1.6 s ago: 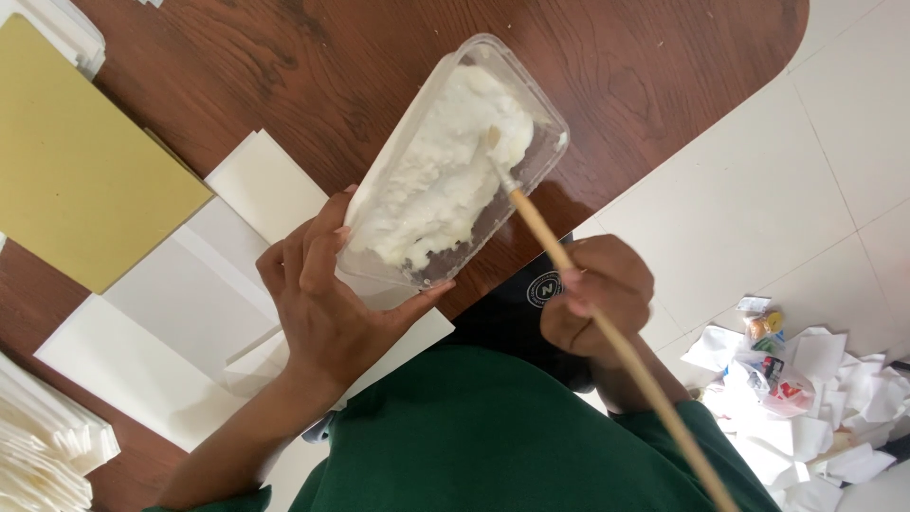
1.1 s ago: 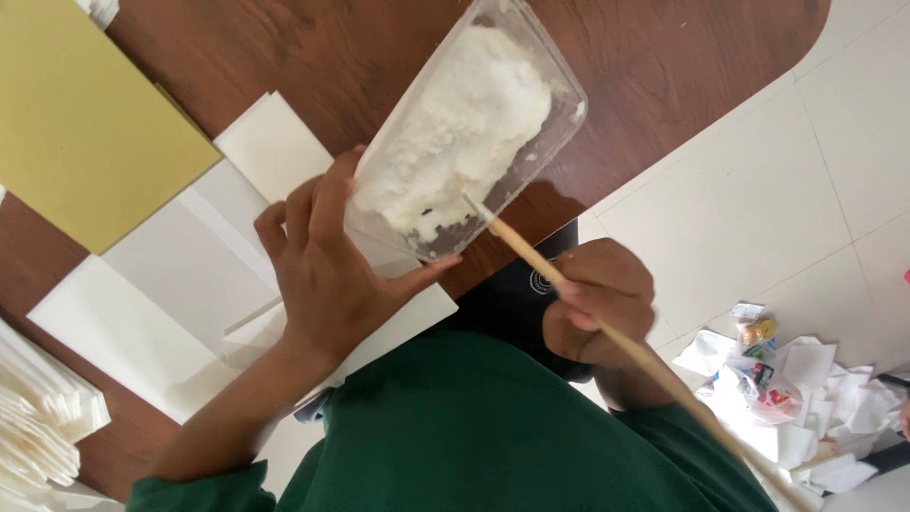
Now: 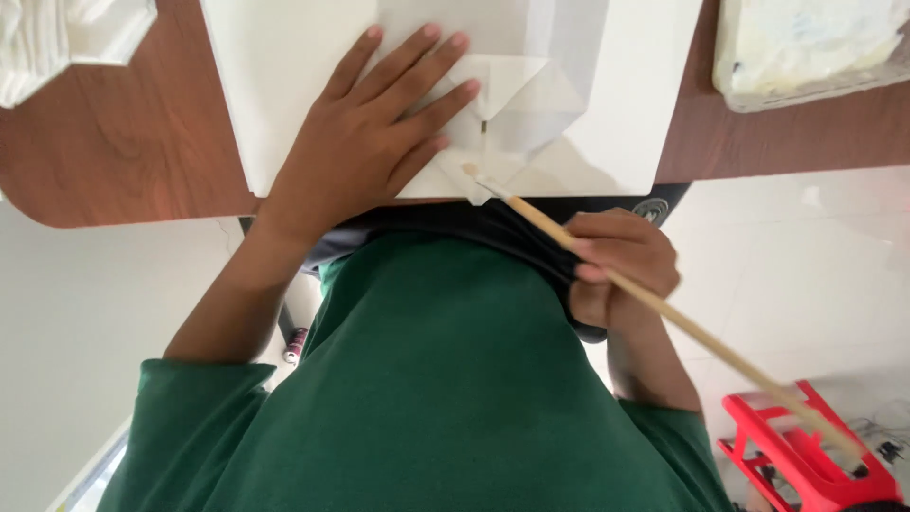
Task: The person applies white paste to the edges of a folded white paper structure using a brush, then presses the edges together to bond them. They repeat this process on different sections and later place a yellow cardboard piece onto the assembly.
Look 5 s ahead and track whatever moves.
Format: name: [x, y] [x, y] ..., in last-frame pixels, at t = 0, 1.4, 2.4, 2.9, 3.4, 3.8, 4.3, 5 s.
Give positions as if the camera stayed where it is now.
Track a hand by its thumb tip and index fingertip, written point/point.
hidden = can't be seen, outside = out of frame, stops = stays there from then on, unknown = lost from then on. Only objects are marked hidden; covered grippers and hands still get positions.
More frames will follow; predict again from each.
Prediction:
wooden-handled paste brush: [661, 307] [610, 324] [625, 326] [648, 343] [645, 339] [667, 335] [637, 347] [595, 319]
left hand: [451, 130]/[480, 81] [427, 115]/[471, 80] [422, 116]/[473, 79] [421, 114]/[474, 76] [420, 115]/[473, 77] [421, 115]/[474, 77] [429, 115]/[473, 77] [411, 111]/[474, 77]
right hand: [593, 267]/[584, 252] [538, 253]/[539, 241] [593, 272]/[592, 267] [561, 281]/[558, 270] [578, 268]/[577, 260] [588, 259]/[587, 252] [539, 270]/[537, 260] [522, 246]/[513, 236]

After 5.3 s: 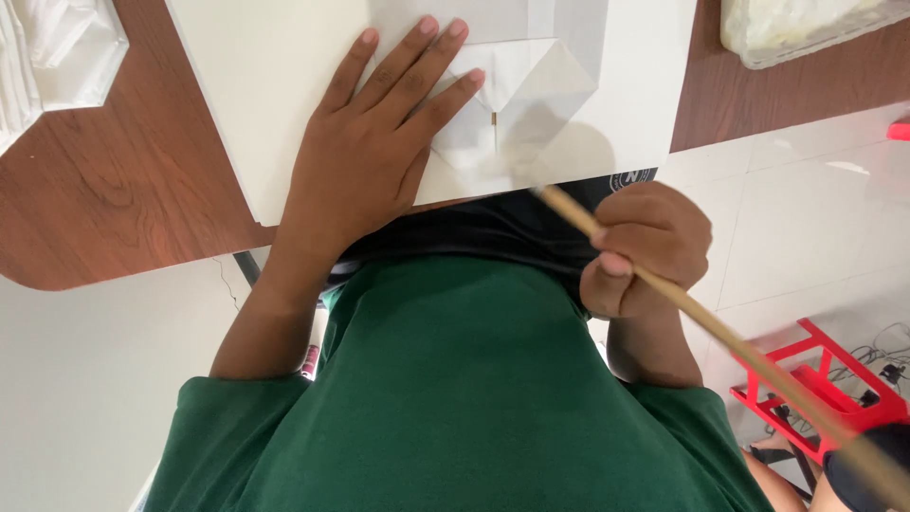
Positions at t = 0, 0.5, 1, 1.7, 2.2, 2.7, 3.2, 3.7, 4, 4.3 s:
wooden-handled paste brush: [690, 307] [697, 329] [701, 330] [841, 264] outside outside [882, 173] [892, 178] outside outside
clear plastic tub of white paste: [803, 20] [803, 20] [803, 20] [803, 20] [803, 20] [803, 20] outside outside outside outside
folded white paper bag: [498, 47] [499, 44] [496, 43] [479, 11] outside outside stops
left hand: [416, 114]/[478, 69] [418, 112]/[477, 69] [420, 112]/[478, 72] [409, 109]/[503, 86] [527, 61]/[535, 38] [763, 91]/outside [803, 58]/outside [777, 66]/outside [771, 65]/outside [760, 67]/outside
right hand: [606, 256]/[593, 244] [590, 270]/[577, 261] [615, 284]/[594, 266] [820, 243]/[790, 222] outside [909, 116]/[877, 121] [863, 105]/[863, 107] [879, 125]/[859, 127] [904, 111]/[903, 98] outside

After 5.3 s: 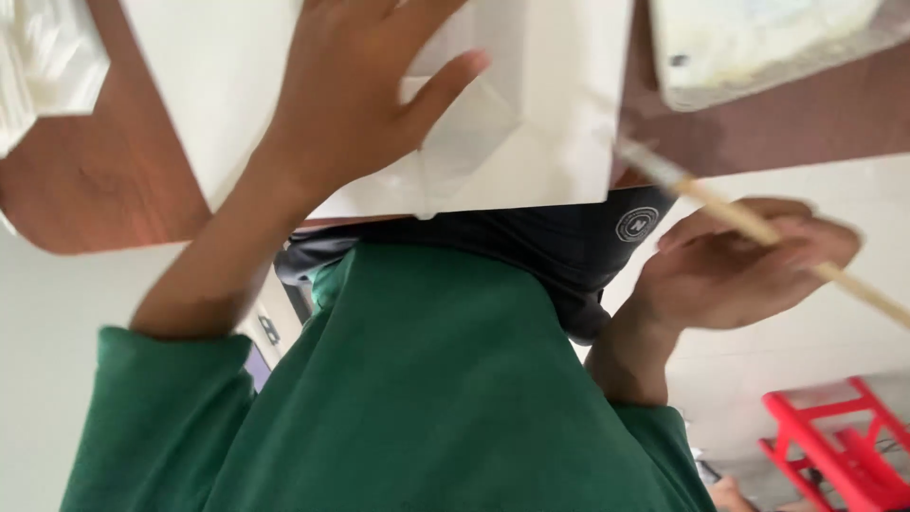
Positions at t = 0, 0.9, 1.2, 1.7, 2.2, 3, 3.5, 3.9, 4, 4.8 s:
wooden-handled paste brush: [768, 235] [577, 346] [589, 350] [603, 344] [636, 350] [594, 277] [600, 147] [700, 34] [705, 23] outside
folded white paper bag: [462, 100] [426, 69] [428, 66] [431, 67] [432, 69] [447, 48] stops
left hand: [482, 45]/outside [435, 112]/[392, 17] [433, 112]/[394, 19] [436, 112]/[398, 19] [436, 110]/[398, 17] [455, 243]/[466, 267] [550, 77]/[564, 110] outside outside [362, 60]/[357, 91]
right hand: [805, 241]/[767, 238] [466, 298]/[481, 273] [490, 306]/[507, 286] [503, 284]/[518, 272] [519, 304]/[522, 283] [526, 282]/[547, 270] [816, 191]/[842, 194] outside outside [581, 208]/[599, 214]

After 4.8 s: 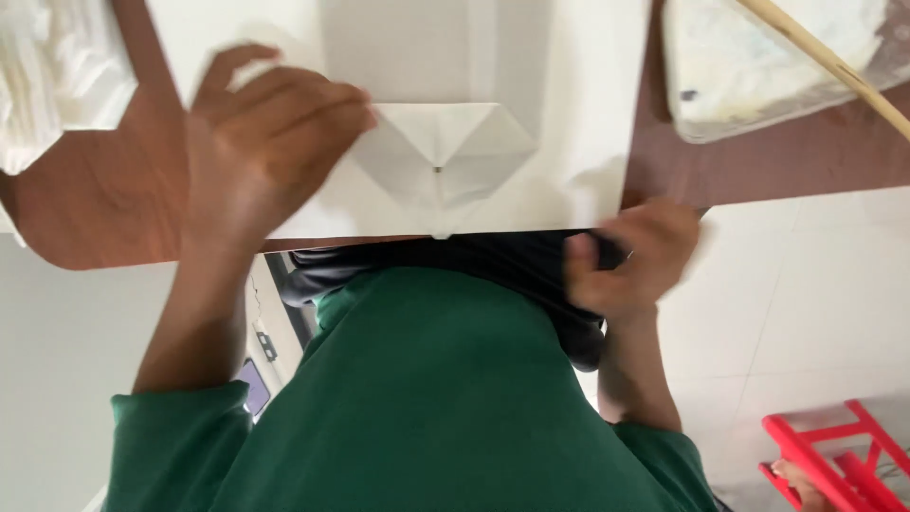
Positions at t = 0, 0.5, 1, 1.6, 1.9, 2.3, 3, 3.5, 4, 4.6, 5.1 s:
folded white paper bag: [434, 85] [434, 89] [417, 77] [430, 87] [422, 89] [423, 87] [423, 92] [422, 92] [427, 92] [426, 89] [421, 81]
left hand: [374, 92]/[369, 120] [389, 173]/[387, 139] [402, 187]/[382, 136] [391, 183]/[385, 185] [381, 185]/[371, 183] [380, 170]/[362, 182] [387, 183]/[376, 179] [378, 181]/[371, 179] [385, 177]/[372, 184] [375, 167]/[365, 187] [363, 174]/[357, 178]
right hand: [581, 233]/[598, 239] [442, 238]/[449, 233] [452, 193]/[454, 190] [477, 195]/[474, 201] [479, 191]/[472, 191] [471, 184]/[471, 186] [434, 203]/[411, 196] [449, 201]/[418, 195] [464, 198]/[470, 199] [481, 182]/[484, 188] [460, 171]/[476, 177]

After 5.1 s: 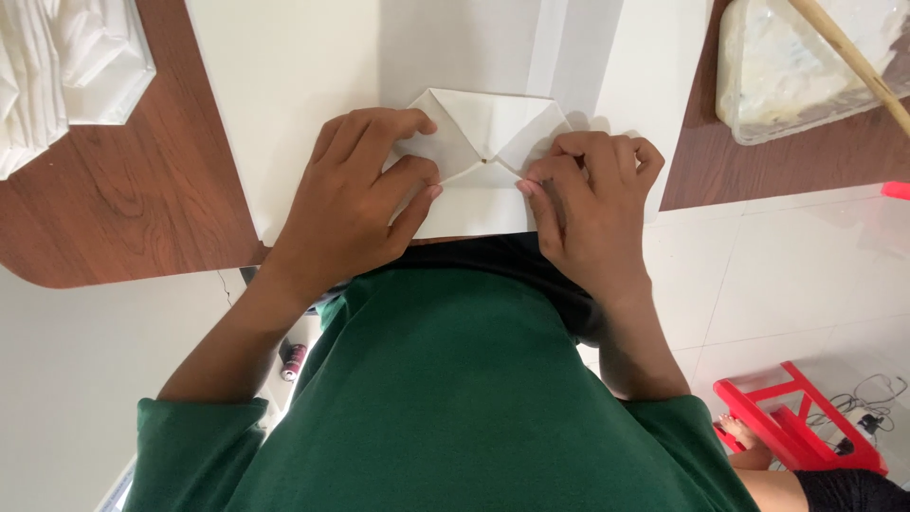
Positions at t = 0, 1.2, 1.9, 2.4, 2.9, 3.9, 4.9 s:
folded white paper bag: [492, 77] [490, 78] [490, 79] [496, 81] [497, 79] [490, 86] [477, 121]
left hand: [429, 175]/[422, 180] [419, 146]/[496, 151] [433, 177]/[465, 135] [462, 143]/[459, 128] [459, 146]/[464, 92] [462, 171]/[453, 173] [199, 368]/[87, 232]
right hand: [529, 171]/[538, 176] [496, 155]/[521, 170] [502, 162]/[553, 165] [516, 176]/[559, 139] [513, 189]/[552, 122] [508, 198]/[509, 184] [515, 269]/[546, 209]

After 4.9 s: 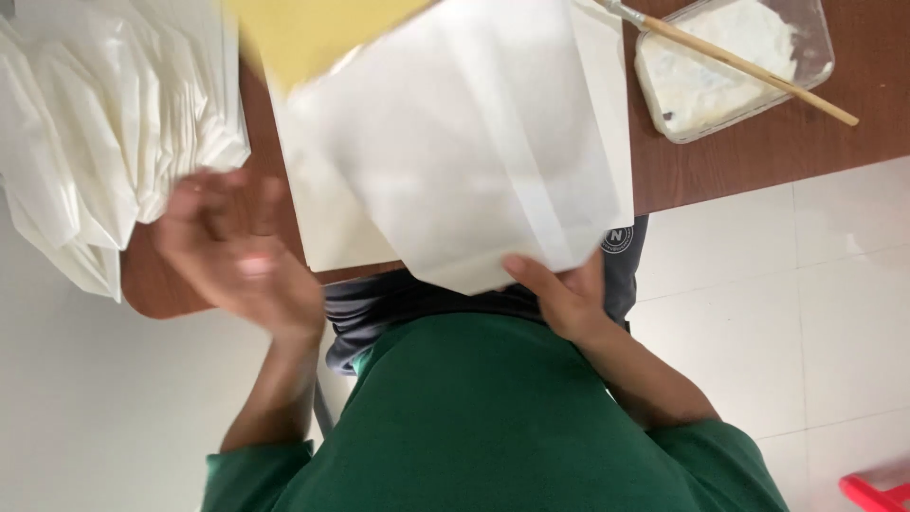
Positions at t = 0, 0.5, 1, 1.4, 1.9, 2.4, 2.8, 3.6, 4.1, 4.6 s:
folded white paper bag: [469, 149] [339, 364] [711, 27] [808, 99] [406, 137] outside [123, 117] hidden hidden hidden
yellow cardboard template: [320, 31] [102, 428] [304, 224] [445, 82] [425, 93] [425, 93] [425, 93] [470, 72] [485, 69] [514, 74]
left hand: [264, 250]/[214, 179] [59, 471]/[22, 409] unknown
right hand: [510, 253]/[528, 201] [453, 351]/[467, 323] [672, 171]/[708, 156] [737, 208]/[719, 235] [449, 258]/[451, 249] [276, 195]/[301, 222] [393, 178]/[410, 168] [506, 244]/[512, 198] [593, 209]/[600, 196] [627, 221]/[628, 214]

